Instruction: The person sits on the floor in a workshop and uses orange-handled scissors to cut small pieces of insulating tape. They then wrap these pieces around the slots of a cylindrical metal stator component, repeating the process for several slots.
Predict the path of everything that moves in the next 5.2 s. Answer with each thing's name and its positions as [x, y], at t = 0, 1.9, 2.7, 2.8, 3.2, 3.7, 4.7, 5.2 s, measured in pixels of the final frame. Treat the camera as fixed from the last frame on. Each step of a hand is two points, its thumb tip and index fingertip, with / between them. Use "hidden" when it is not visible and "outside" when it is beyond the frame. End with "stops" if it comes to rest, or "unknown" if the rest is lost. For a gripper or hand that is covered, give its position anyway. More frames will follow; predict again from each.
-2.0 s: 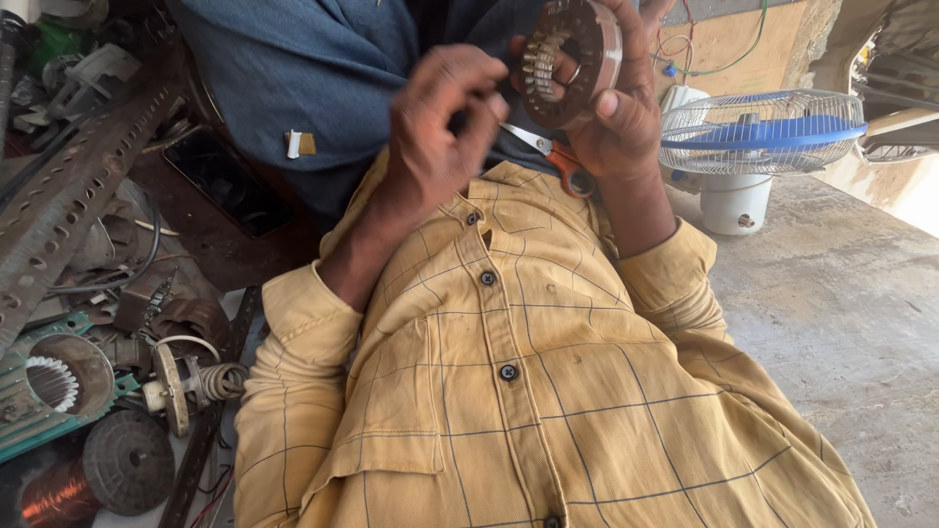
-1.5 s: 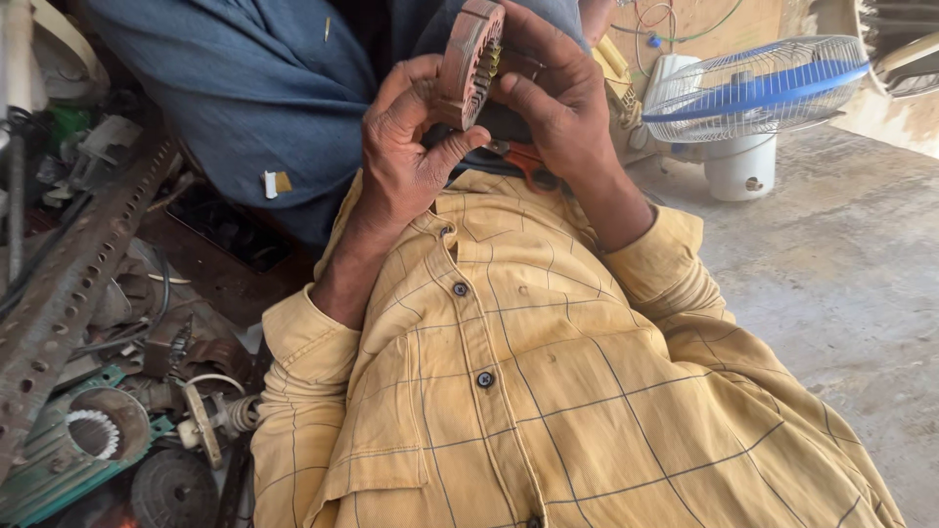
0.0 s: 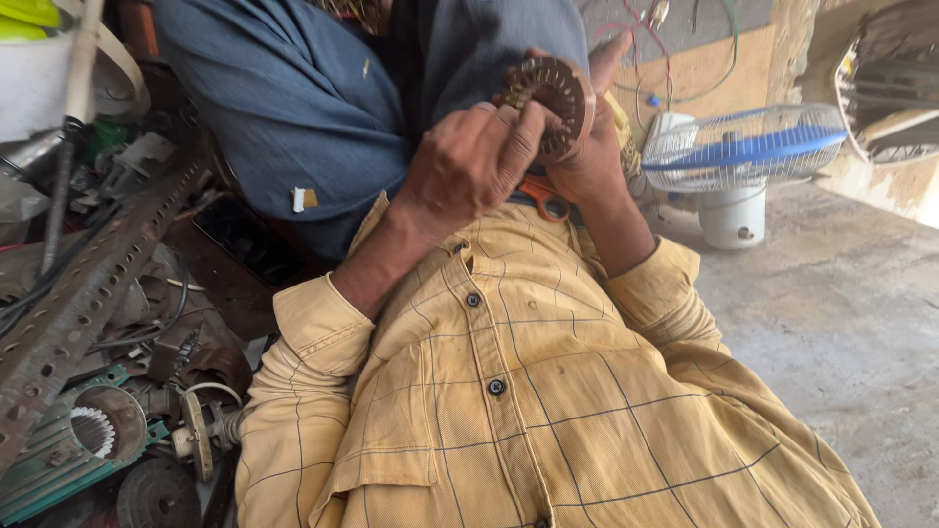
round slotted metal stator: [550, 107] [508, 132] stops
orange-handled scissors: [534, 194] [534, 194] [504, 203] [493, 198] [468, 195] [476, 183] [532, 155] [489, 181]
small olive-yellow insulation piece: hidden hidden [434, 123] [448, 137] [448, 133] [454, 122] [452, 130] [469, 121]
left hand: [522, 128]/[533, 100] outside [433, 114]/[405, 73] [444, 128]/[414, 86] [448, 123]/[406, 84] [456, 113]/[412, 72] [453, 115]/[447, 89] [463, 113]/[451, 110]
right hand: [532, 113]/[538, 59] [560, 184]/[555, 164] [525, 235]/[514, 177] [516, 244]/[497, 174] [493, 246]/[472, 174] [490, 226]/[475, 162] [529, 205]/[525, 135] [499, 230]/[480, 163]

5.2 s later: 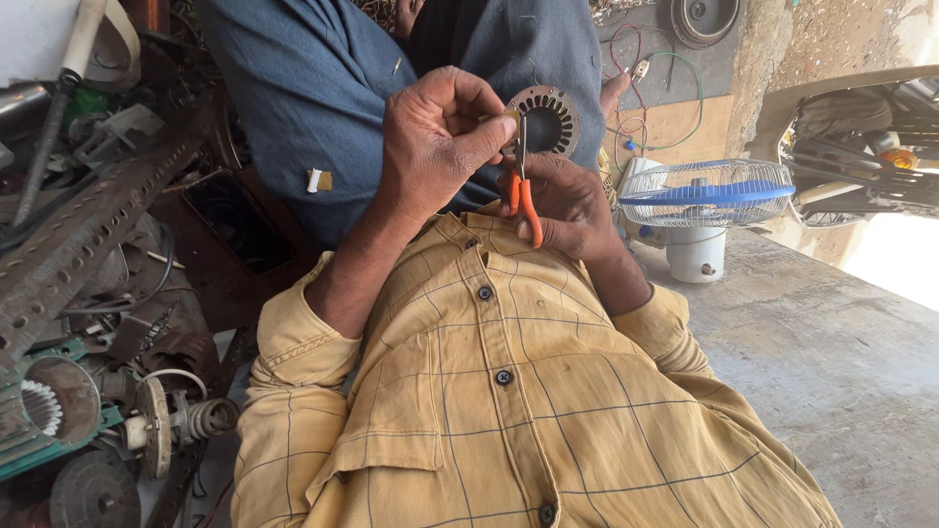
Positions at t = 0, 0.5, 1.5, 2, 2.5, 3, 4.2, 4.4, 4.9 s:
orange-handled scissors: [522, 182] [515, 180] [529, 220] [563, 249] [563, 249] [563, 249] [563, 249] [563, 249] hidden
small olive-yellow insulation piece: [511, 123] [508, 124] [516, 122] [540, 174] [526, 199] [519, 200] [523, 190] [532, 194] [515, 188]
left hand: [506, 115]/[496, 110] [506, 114]/[494, 110] [510, 126]/[502, 111] [534, 184]/[541, 164] [518, 201]/[518, 196] [523, 204]/[523, 198] [528, 195]/[523, 191] [536, 198]/[533, 191] [500, 193]/[502, 191]
right hand: [520, 232]/[511, 165] [510, 233]/[506, 165] [558, 243]/[549, 236] [544, 191]/[535, 183] [537, 208]/[541, 196] [524, 202]/[513, 196] [532, 196]/[531, 191] [527, 196]/[522, 194] [524, 194]/[523, 191]

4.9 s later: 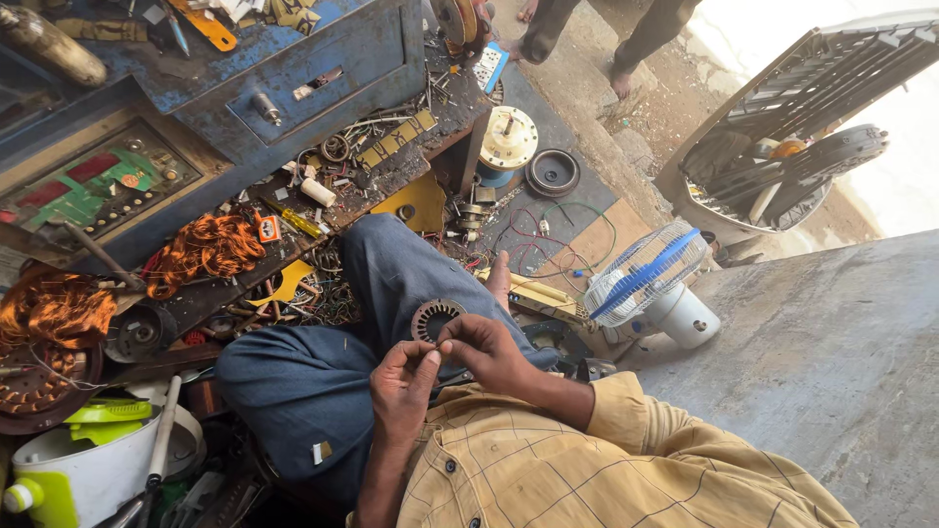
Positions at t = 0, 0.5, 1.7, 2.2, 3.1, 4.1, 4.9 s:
left hand: [433, 357]/[434, 354] [433, 364]/[432, 364] [435, 361]/[433, 351] [438, 367]/[436, 359] [439, 365]/[438, 358] [416, 348]/[421, 348] [474, 520]/outside
right hand: [443, 348]/[442, 346] [444, 356]/[443, 360] [447, 359]/[444, 357] [447, 361]/[446, 359] [450, 357]/[444, 358] [436, 345]/[433, 346] outside/[452, 511]

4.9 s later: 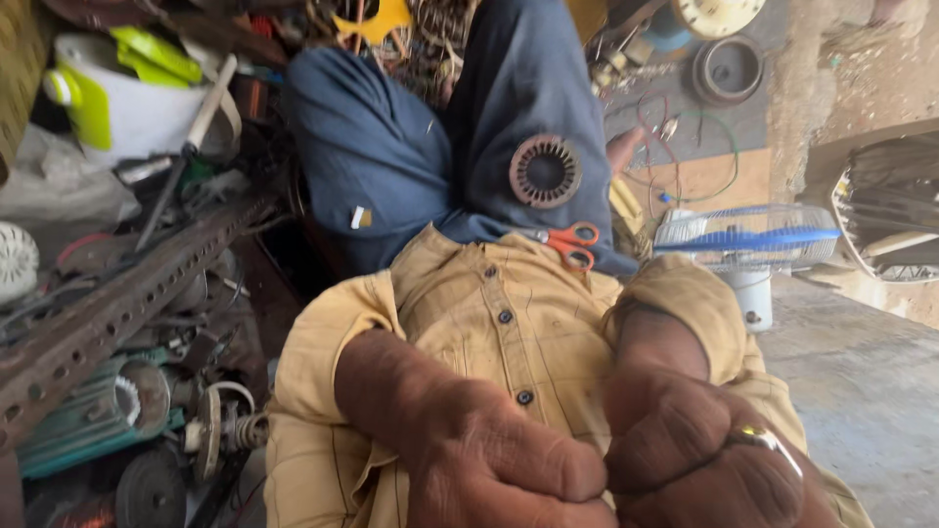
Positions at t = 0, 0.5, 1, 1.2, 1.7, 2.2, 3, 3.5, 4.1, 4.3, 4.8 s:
round slotted metal stator: [544, 172] [544, 172] [544, 172] [544, 172] [544, 172] [544, 172] [544, 153] [562, 162] [546, 154] [540, 148] [544, 143]
small olive-yellow insulation piece: hidden hidden [538, 276] [510, 231] [507, 204] [515, 205] [501, 176] [509, 170] [518, 146] [521, 140] [524, 134]
left hand: [575, 447]/[575, 477] [548, 479]/[555, 498] [518, 303]/[532, 305] [500, 231]/[490, 218] [497, 208]/[494, 205] [505, 221]/[506, 207] [500, 183]/[499, 167] [498, 170]/[494, 161] [511, 157]/[511, 147] [507, 154]/[512, 138] [509, 158]/[516, 138]
right hand: [595, 472]/[570, 429] [553, 420]/[535, 380] [577, 286]/[562, 250] [526, 236]/[529, 218] [526, 207]/[526, 194] [529, 214]/[533, 197] [518, 207]/[557, 128] [583, 181]/[562, 114] [569, 170]/[544, 126] [564, 167]/[537, 130] [569, 158]/[539, 122]

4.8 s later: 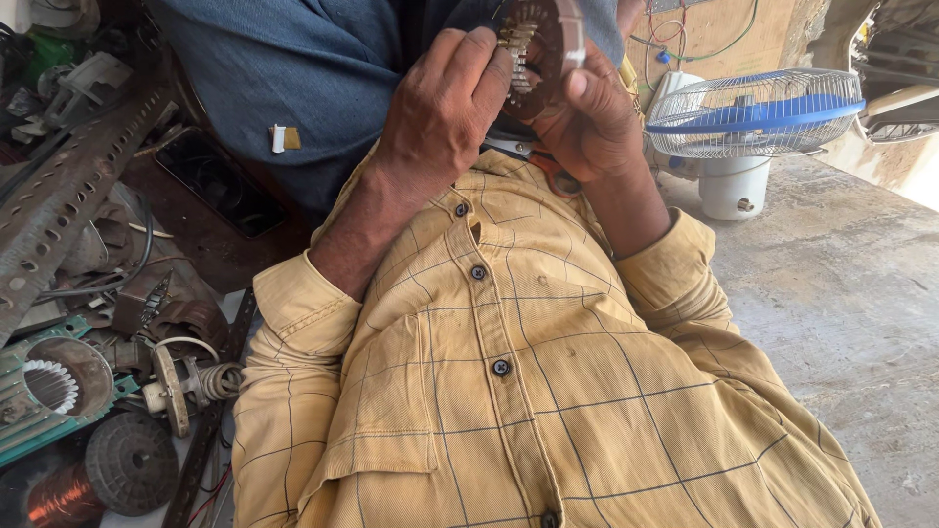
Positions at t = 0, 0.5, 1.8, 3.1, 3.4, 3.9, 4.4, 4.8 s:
round slotted metal stator: [538, 53] [540, 57] [545, 70] [559, 80] [556, 89] [603, 88] [630, 109] [565, 103]
orange-handled scissors: [537, 157] [537, 157] [537, 157] [537, 157] [537, 157] [537, 157] [383, 58] [442, 37]
small olive-yellow insulation piece: [514, 41] [519, 42] [513, 52] [521, 64] [527, 74] [568, 74] [548, 85] [533, 93]
left hand: [492, 76]/[502, 47] [499, 64]/[510, 41] [494, 71]/[487, 41] [493, 73]/[496, 58] [518, 73]/[507, 71] [520, 178]/[517, 175] [426, 103]/[425, 86] [470, 77]/[462, 28]
right hand: [578, 81]/[535, 21] [571, 89]/[536, 24] [592, 93]/[545, 41] [546, 80]/[551, 26] [543, 86]/[552, 33] [579, 76]/[589, 25] [605, 97]/[625, 20] [554, 92]/[570, 36]

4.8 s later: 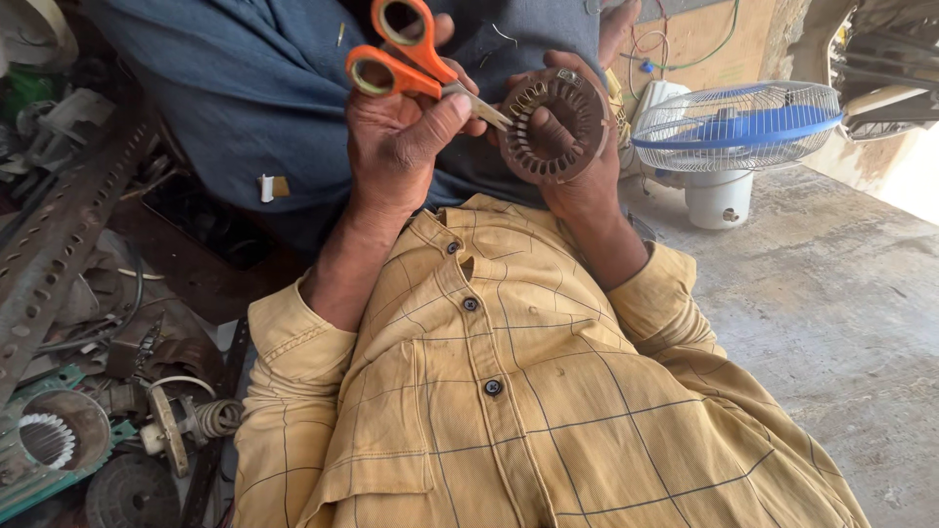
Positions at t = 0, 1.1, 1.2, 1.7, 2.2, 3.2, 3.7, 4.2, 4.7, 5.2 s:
round slotted metal stator: [555, 125] [554, 120] [549, 120] [553, 122] [543, 120] [544, 119] [530, 129] [544, 118] [535, 127] [541, 130]
orange-handled scissors: [433, 79] [454, 106] [457, 94] [444, 97] [476, 198] [412, 122] [420, 114] [334, 117] [446, 111] [379, 97]
small olive-yellow insulation piece: [522, 113] [523, 105] [520, 104] [522, 115] [519, 113] [513, 109] [502, 118] hidden hidden hidden
left hand: [461, 104]/[451, 58] [493, 107]/[481, 97] [498, 101]/[486, 91] [492, 85]/[483, 76] [536, 161]/[518, 94] [468, 107]/[461, 97] [476, 100]/[467, 95] [405, 91]/[402, 86] [497, 120]/[475, 119] [435, 104]/[444, 100]
right hand: [543, 112]/[557, 56] [544, 110]/[556, 50] [539, 110]/[554, 55] [546, 109]/[568, 52] [515, 133]/[541, 77] [533, 105]/[529, 49] [526, 111]/[529, 61] [535, 103]/[536, 53] [520, 119]/[525, 50] [536, 127]/[536, 64]

